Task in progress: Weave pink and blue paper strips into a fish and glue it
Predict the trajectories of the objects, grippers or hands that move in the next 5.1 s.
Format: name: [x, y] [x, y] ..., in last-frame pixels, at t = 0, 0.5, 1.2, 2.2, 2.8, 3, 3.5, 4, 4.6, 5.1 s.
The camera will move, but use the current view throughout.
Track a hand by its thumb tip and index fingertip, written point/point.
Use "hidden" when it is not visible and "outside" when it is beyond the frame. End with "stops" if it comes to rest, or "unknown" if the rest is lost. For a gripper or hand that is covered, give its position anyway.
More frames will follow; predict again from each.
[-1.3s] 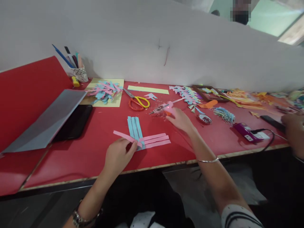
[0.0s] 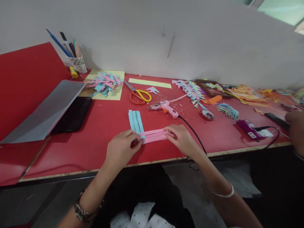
right hand: [165, 134]/[163, 133] [170, 133]/[165, 130] [169, 139]/[165, 138] [157, 146]/[149, 142] [160, 146]/[155, 142] [159, 146]/[155, 141] [158, 148]/[156, 141] [172, 141]/[172, 138] [143, 156]/[143, 141] [163, 145]/[163, 139]

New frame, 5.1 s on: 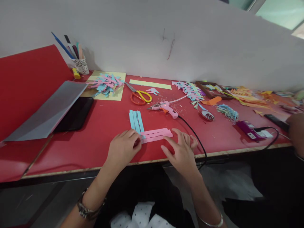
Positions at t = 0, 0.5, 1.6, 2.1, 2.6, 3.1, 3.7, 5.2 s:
left hand: [136, 140]/[138, 142] [137, 140]/[138, 142] [137, 138]/[139, 133] [137, 138]/[139, 131] [138, 139]/[140, 133] [137, 139]/[140, 131] [135, 138]/[137, 126] [137, 138]/[140, 129]
right hand: [163, 144]/[163, 139] [155, 144]/[156, 139] [165, 135]/[172, 115] [151, 135]/[148, 119] [152, 132]/[146, 128] [148, 128]/[151, 132] [146, 128]/[148, 130] [156, 125]/[156, 129]

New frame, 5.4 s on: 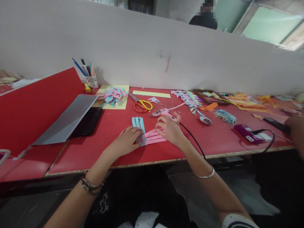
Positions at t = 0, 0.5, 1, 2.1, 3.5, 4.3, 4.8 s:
pink hot glue gun: [164, 113] [164, 113] [164, 113] [166, 108] [157, 125] [163, 124] [167, 123]
left hand: [139, 141]/[143, 135] [145, 134]/[144, 133] [141, 128]/[141, 137] [134, 133]/[137, 135] [132, 132]/[136, 136] stops
right hand: [156, 128]/[157, 131] [147, 125]/[148, 127] [149, 143]/[145, 133] [172, 117]/[171, 114] [164, 133]/[164, 126] [171, 132]/[169, 125] [174, 130]/[173, 124]

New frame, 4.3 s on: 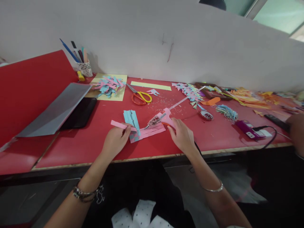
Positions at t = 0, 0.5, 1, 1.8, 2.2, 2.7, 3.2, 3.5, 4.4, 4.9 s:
pink hot glue gun: [162, 118] [167, 117] [172, 116] [178, 114] [174, 115] [176, 114] [180, 113] [184, 107] [160, 102] [159, 102]
right hand: [170, 126]/[169, 119] [174, 125]/[173, 118] [179, 124]/[178, 118] [182, 123]/[184, 116] [177, 125]/[180, 117] [180, 124]/[182, 116] [185, 123]/[186, 116] [184, 116]/[187, 109] [160, 108]/[163, 104] [133, 126]/[131, 112]

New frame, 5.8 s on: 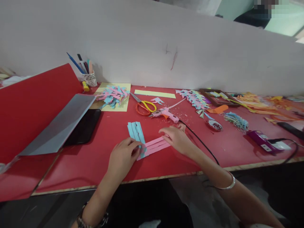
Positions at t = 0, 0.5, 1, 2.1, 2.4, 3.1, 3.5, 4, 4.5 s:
left hand: [137, 148]/[142, 147] [137, 148]/[141, 147] [136, 148]/[141, 147] [137, 148]/[141, 147] [137, 148]/[141, 148] [137, 157]/[137, 144] [131, 149]/[136, 144] [120, 150]/[134, 147] [118, 144]/[133, 141]
right hand: [163, 135]/[159, 135] [164, 134]/[160, 134] [147, 163]/[144, 145] [159, 147]/[157, 139] [170, 127]/[166, 122] [157, 157]/[151, 136] [152, 166]/[147, 144] [157, 131]/[150, 128] [153, 136]/[152, 136]

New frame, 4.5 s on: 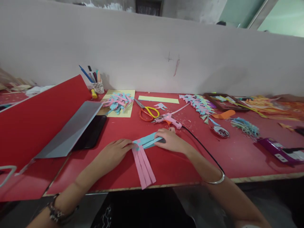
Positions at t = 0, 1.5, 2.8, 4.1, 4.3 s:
left hand: [121, 149]/[136, 147] [138, 145]/[142, 140] [139, 145]/[145, 140] [138, 144]/[144, 142] [138, 144]/[144, 142]
right hand: [155, 143]/[154, 142] [155, 145]/[151, 140] [148, 152]/[145, 140] [149, 148]/[147, 145] [150, 148]/[147, 146]

